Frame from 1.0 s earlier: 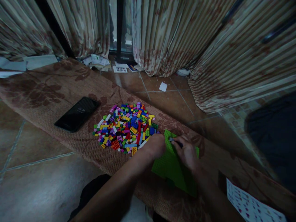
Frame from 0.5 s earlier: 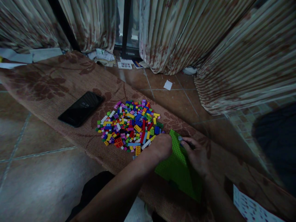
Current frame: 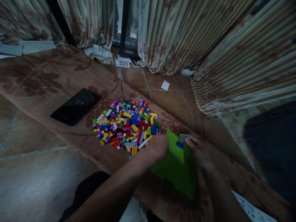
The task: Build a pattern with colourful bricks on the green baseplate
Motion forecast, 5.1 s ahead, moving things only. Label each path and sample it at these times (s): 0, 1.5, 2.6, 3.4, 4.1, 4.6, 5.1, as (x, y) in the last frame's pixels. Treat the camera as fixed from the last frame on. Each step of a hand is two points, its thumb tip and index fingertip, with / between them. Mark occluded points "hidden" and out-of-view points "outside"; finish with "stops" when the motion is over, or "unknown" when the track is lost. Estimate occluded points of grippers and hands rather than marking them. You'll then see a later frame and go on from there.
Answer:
grey brick: (183, 138) (171, 138) (170, 139) (180, 141) (192, 144) (194, 145) (177, 142)
left hand: (166, 146)/(165, 145) (166, 145)/(165, 145) (167, 145)/(164, 144) (166, 146)/(164, 146) (174, 139)/(176, 140) (170, 145)/(167, 136) (167, 140)/(171, 133)
right hand: (185, 138)/(182, 136) (173, 140)/(168, 140) (173, 141)/(169, 138) (172, 141)/(168, 141) (194, 146)/(187, 142) (196, 148)/(190, 144) (180, 146)/(176, 143)

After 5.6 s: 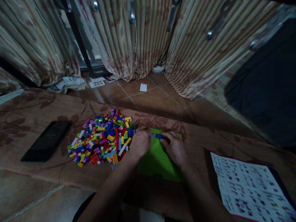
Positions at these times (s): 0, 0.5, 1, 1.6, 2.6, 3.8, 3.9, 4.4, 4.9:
grey brick: (152, 135) (155, 135) (155, 136) hidden (161, 132) stops
dark green brick: (158, 178) (158, 178) (158, 178) (158, 178) (158, 178) (159, 178) (157, 177) (164, 166) (175, 153)
left hand: (149, 137)/(153, 135) (152, 136)/(155, 136) (151, 137)/(155, 137) (152, 136)/(153, 136) (147, 136)/(151, 132) (153, 138)/(151, 133) (150, 139)/(152, 132) (155, 140)/(157, 133) (157, 146)/(156, 134)
right hand: (162, 139)/(161, 135) (161, 138)/(158, 137) (160, 138)/(158, 137) (157, 138)/(155, 136) (167, 142)/(165, 136) (160, 184)/(156, 176) (160, 183)/(154, 178) (165, 169)/(161, 164) (177, 157)/(176, 153)

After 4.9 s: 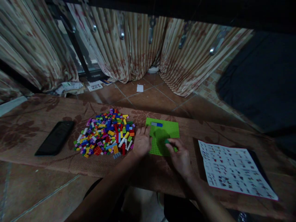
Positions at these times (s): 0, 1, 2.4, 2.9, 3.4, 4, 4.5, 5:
dark green brick: (167, 142) (166, 127) hidden (166, 129) stops
blue brick: hidden hidden (131, 126) (127, 128) (143, 122) (174, 135) (174, 134) (171, 130)
left hand: (152, 138)/(150, 127) (159, 128)/(160, 126) (191, 184)/(191, 181) unknown
right hand: (168, 144)/(167, 142) (165, 128)/(163, 127) (148, 124)/(144, 122) (126, 130)/(126, 128) (142, 126)/(144, 120) (176, 135)/(176, 134) (174, 135)/(174, 132) (171, 132)/(172, 130)

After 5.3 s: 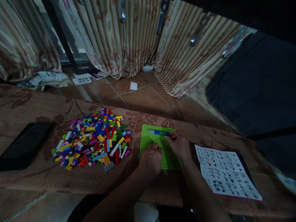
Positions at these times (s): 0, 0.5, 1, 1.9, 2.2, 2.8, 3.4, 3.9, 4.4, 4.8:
blue brick: (168, 134) (167, 134) (169, 134) (170, 133) (169, 134) (169, 134) (168, 141) stops
left hand: (159, 159)/(160, 156) (159, 159)/(161, 156) (159, 158)/(161, 156) (164, 135)/(164, 130) (167, 133)/(166, 133) (165, 134)/(164, 136) (152, 132)/(155, 129) (146, 141)/(151, 135) (195, 215)/(187, 215) (181, 197)/(184, 207)
right hand: (167, 137)/(169, 132) (167, 137)/(168, 133) (170, 137)/(168, 133) (171, 136)/(168, 132) (170, 135)/(167, 133) (169, 136)/(166, 134) (174, 132)/(170, 129) (173, 142)/(169, 138) (145, 156)/(142, 153) (123, 146)/(118, 144)

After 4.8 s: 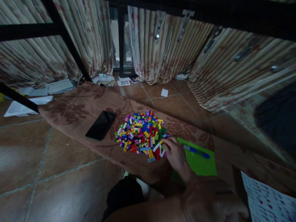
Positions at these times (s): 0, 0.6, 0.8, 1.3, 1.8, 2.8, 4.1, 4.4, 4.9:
small yellow brick: (161, 142) (181, 147) (195, 152) (205, 162) (210, 161) (207, 159) stops
left hand: (236, 211)/(237, 221) (199, 166)/(206, 161) (196, 155)/(198, 152) (207, 166)/(206, 165) (183, 149)/(183, 144) (177, 154)/(180, 146) stops
right hand: (166, 145)/(160, 142) (183, 150)/(179, 148) (198, 156)/(195, 154) (206, 168)/(204, 164) (213, 163)/(212, 163) (209, 160)/(208, 161) stops

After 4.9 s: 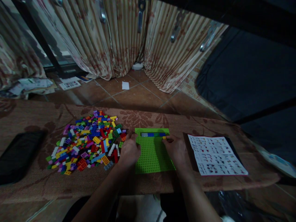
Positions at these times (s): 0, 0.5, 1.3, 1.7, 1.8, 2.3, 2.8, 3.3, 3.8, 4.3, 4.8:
small yellow brick: (164, 138) (165, 138) (165, 138) (171, 137) (174, 136) (172, 135) (153, 140) (152, 140) (150, 144) (148, 147) (146, 147)
green baseplate: (154, 150) (154, 150) (154, 150) (154, 150) (154, 150) (158, 150) (162, 152) (160, 153) (158, 154) (157, 155) (155, 155)
left hand: (137, 145)/(138, 136) (138, 145)/(137, 136) (138, 144)/(137, 136) (137, 143)/(136, 136) (138, 142)/(135, 137) (145, 144)/(147, 140) (149, 147)/(152, 142) (148, 147)/(152, 145) (149, 141)/(148, 142) (146, 143)/(145, 140) (145, 142)/(145, 139)
right hand: (165, 140)/(165, 139) (165, 140)/(165, 139) (164, 140)/(165, 140) (170, 139)/(169, 140) (172, 138)/(172, 139) (170, 139)/(170, 140) (154, 144)/(156, 139) (152, 145)/(154, 141) (150, 148)/(146, 146) (156, 145)/(151, 142) (159, 144)/(155, 141)

